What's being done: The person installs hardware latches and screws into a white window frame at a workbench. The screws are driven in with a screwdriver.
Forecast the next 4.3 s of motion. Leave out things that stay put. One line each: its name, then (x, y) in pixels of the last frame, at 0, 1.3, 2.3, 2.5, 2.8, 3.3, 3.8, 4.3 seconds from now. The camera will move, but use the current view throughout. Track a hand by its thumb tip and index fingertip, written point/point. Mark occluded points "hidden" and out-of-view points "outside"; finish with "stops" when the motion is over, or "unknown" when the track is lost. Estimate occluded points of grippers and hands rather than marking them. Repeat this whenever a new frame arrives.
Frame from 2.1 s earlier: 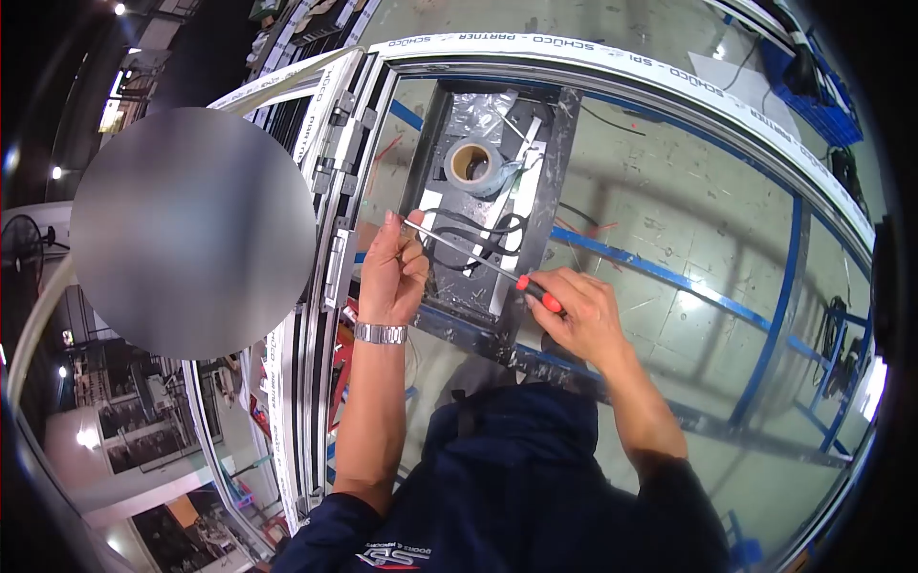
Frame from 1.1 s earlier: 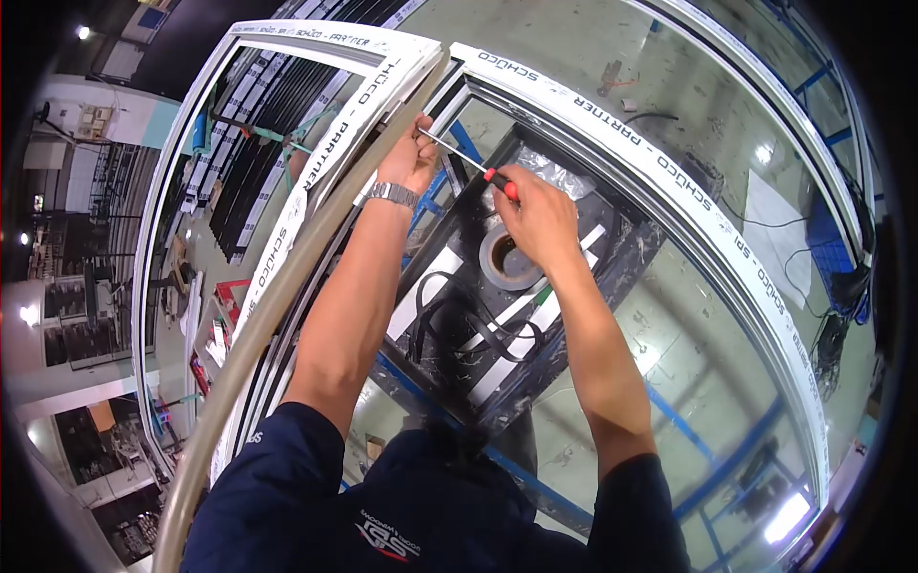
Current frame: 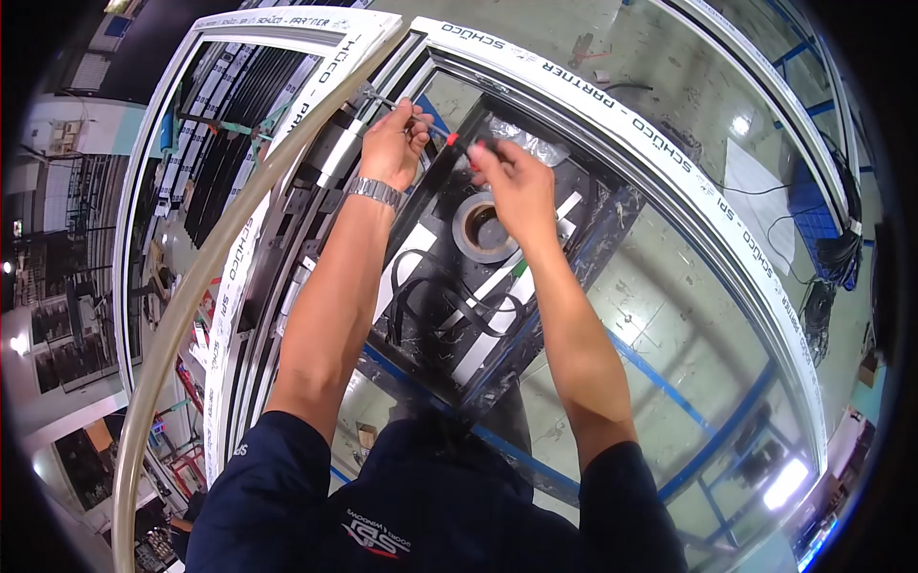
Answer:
left hand: (406, 100)/(419, 107) (412, 100)/(417, 107) (413, 109)/(425, 112) (414, 106)/(427, 110) (419, 111)/(432, 114) (425, 117)/(438, 117) stops
right hand: (480, 153)/(486, 145) (483, 166)/(491, 143) (485, 141)/(472, 162) (504, 138)/(513, 141) (499, 145)/(482, 173) (497, 148)/(509, 138) (486, 142)/(478, 162) (504, 152)/(508, 149)

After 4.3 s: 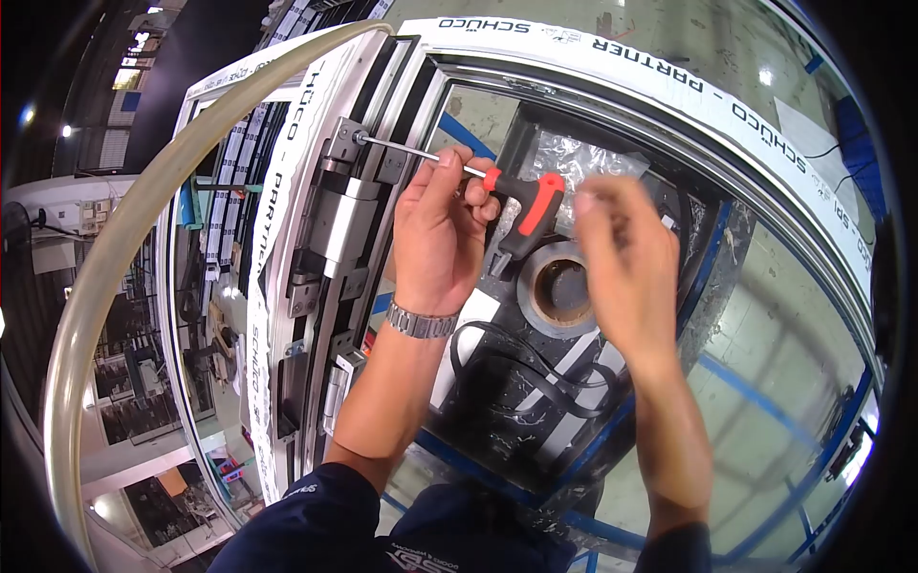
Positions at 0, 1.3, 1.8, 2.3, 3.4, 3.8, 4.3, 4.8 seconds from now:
red and black T-handle screwdriver: (492, 179) (490, 191) (501, 169) (488, 173) (467, 197) (473, 204) (490, 177) (475, 186)
left hand: (444, 153)/(465, 152) (444, 161)/(464, 167) (456, 438)/(464, 423) (233, 424)/(226, 411) (240, 405)/(251, 397) stops
right hand: (580, 199)/(583, 189) (542, 230)/(565, 181) (527, 193)/(548, 166) (521, 200)/(529, 177) (508, 231)/(518, 181) (510, 250)/(519, 206) (528, 182)/(547, 168) (510, 227)/(530, 218)

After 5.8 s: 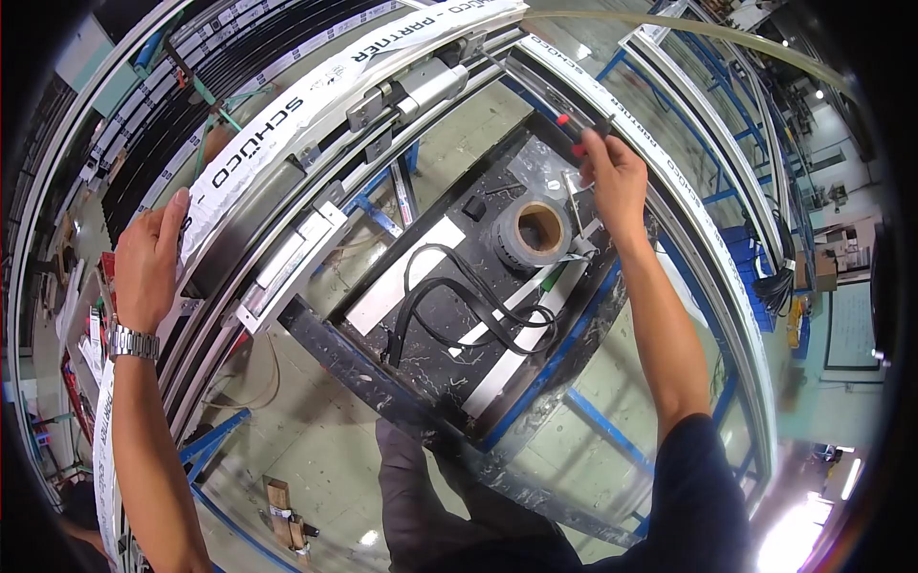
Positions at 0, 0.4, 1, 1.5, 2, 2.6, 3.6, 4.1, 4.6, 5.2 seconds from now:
red and black T-handle screwdriver: (564, 119) (566, 116) (568, 114) (568, 112) (565, 116) (556, 124) (563, 116) (562, 114) (573, 112) (579, 105)
left hand: (180, 194)/(175, 219) (181, 195)/(171, 223) (181, 194)/(174, 225) (180, 193)/(172, 231) (180, 194)/(174, 218) (180, 195)/(173, 228) (176, 196)/(164, 209) (387, 154)/(379, 117) (383, 180)/(380, 117) (367, 327)/(384, 299)
right hand: (587, 141)/(583, 146) (602, 122)/(594, 126) (590, 133)/(580, 139) (581, 145)/(590, 125) (580, 142)/(585, 132) (587, 135)/(592, 132) (590, 142)/(584, 137) (587, 126)/(582, 135) (601, 113)/(597, 118) (600, 120)/(588, 136)

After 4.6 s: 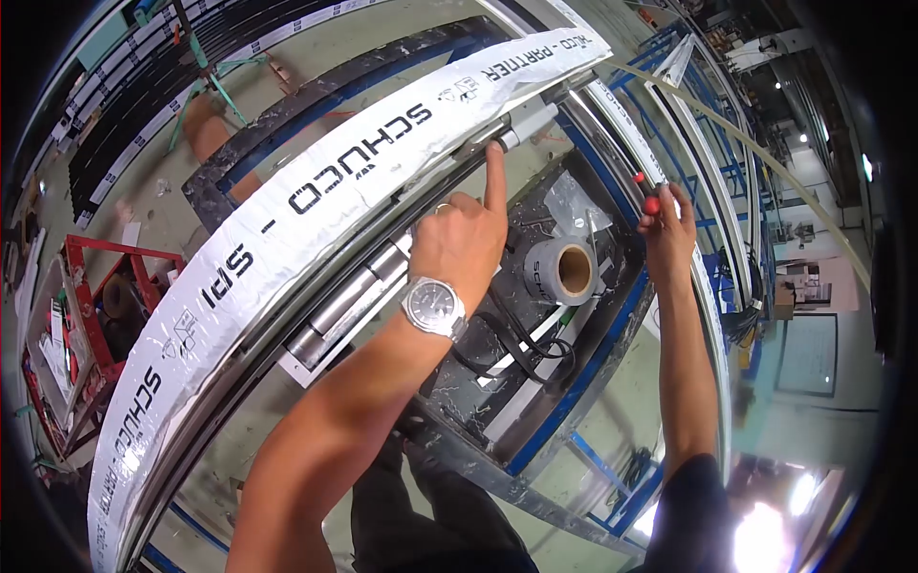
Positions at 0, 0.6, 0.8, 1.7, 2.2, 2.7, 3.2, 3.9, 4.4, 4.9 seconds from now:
red and black T-handle screwdriver: (640, 178) (647, 178) (639, 180) (654, 253) (555, 477) (506, 368) (497, 385) stops
silver hinged window latch: (349, 308) (349, 308) (349, 308) (349, 308) (349, 302) (351, 294) (358, 288) (349, 287) stops
left hand: (468, 218)/(485, 149) (430, 373)/(451, 344) (432, 370)/(451, 334) (403, 486)/(407, 463) (297, 403)/(310, 408) (308, 382)/(296, 381) (273, 376)/(266, 369) (257, 376)/(274, 381) (265, 373)/(282, 384) (256, 367)/(291, 394)
right hand: (668, 190)/(657, 188) (662, 192)/(646, 202) (668, 189)/(653, 188) (683, 310)/(691, 293) (617, 548)/(602, 543) (513, 419)/(523, 404) (433, 236)/(425, 224) (421, 215)/(427, 232) (418, 208)/(403, 209) (419, 205)/(400, 204)

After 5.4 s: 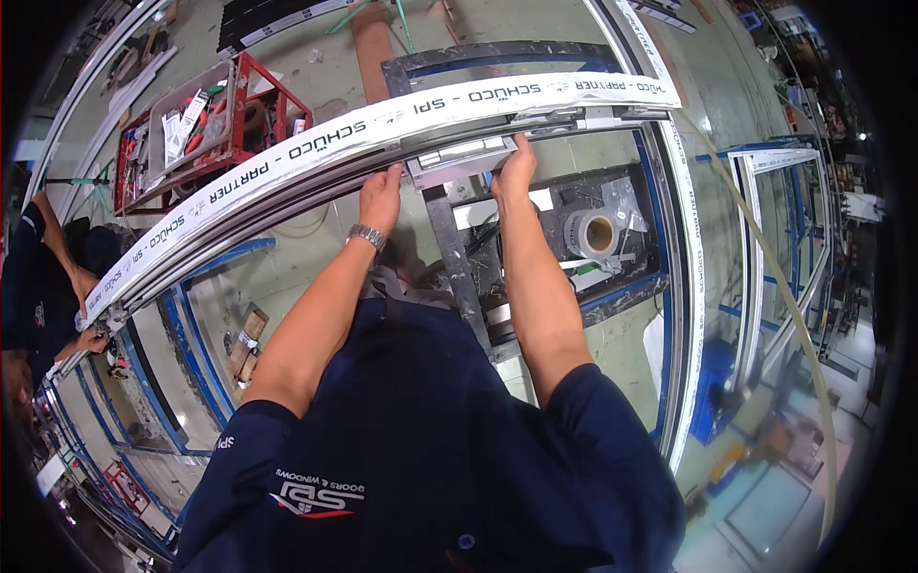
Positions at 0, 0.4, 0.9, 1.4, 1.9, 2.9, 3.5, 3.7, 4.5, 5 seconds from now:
right hand: (520, 131)/(511, 126) (534, 138)/(518, 120) (525, 133)/(512, 132) (521, 133)/(513, 138) (503, 140)/(497, 145) (475, 150)/(463, 148) (463, 151)/(457, 166) (491, 152)/(477, 164) (536, 142)/(517, 148) (531, 140)/(511, 141)

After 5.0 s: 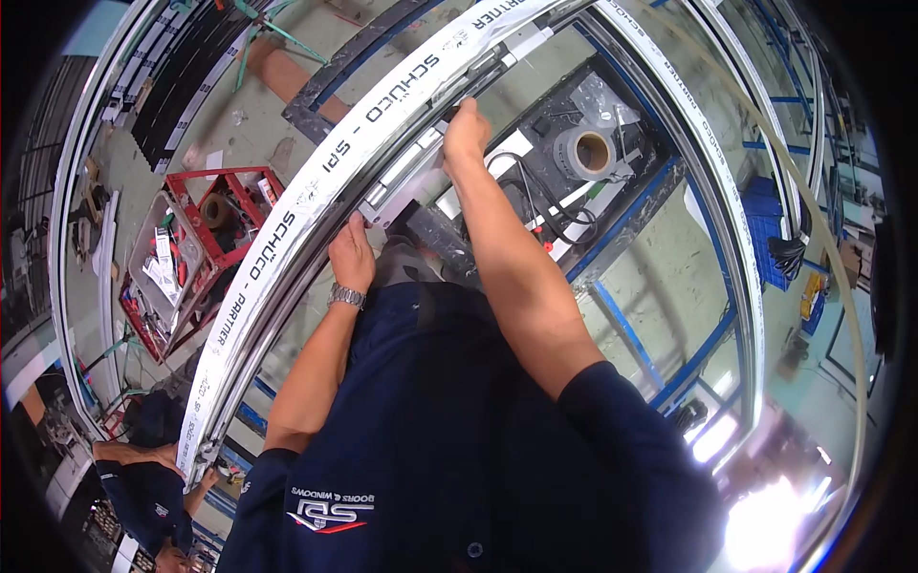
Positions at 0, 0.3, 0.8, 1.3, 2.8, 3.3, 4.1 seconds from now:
left hand: (355, 214)/(364, 229) (354, 212)/(366, 231) (357, 212)/(367, 236) (354, 211)/(367, 226) (380, 219)/(375, 222) (389, 210)/(378, 217) (390, 211)/(376, 232)
right hand: (466, 103)/(448, 113) (463, 103)/(446, 110) (432, 147)/(422, 148) (433, 151)/(424, 153) (422, 169)/(421, 168) (463, 107)/(446, 110) (460, 107)/(441, 107)

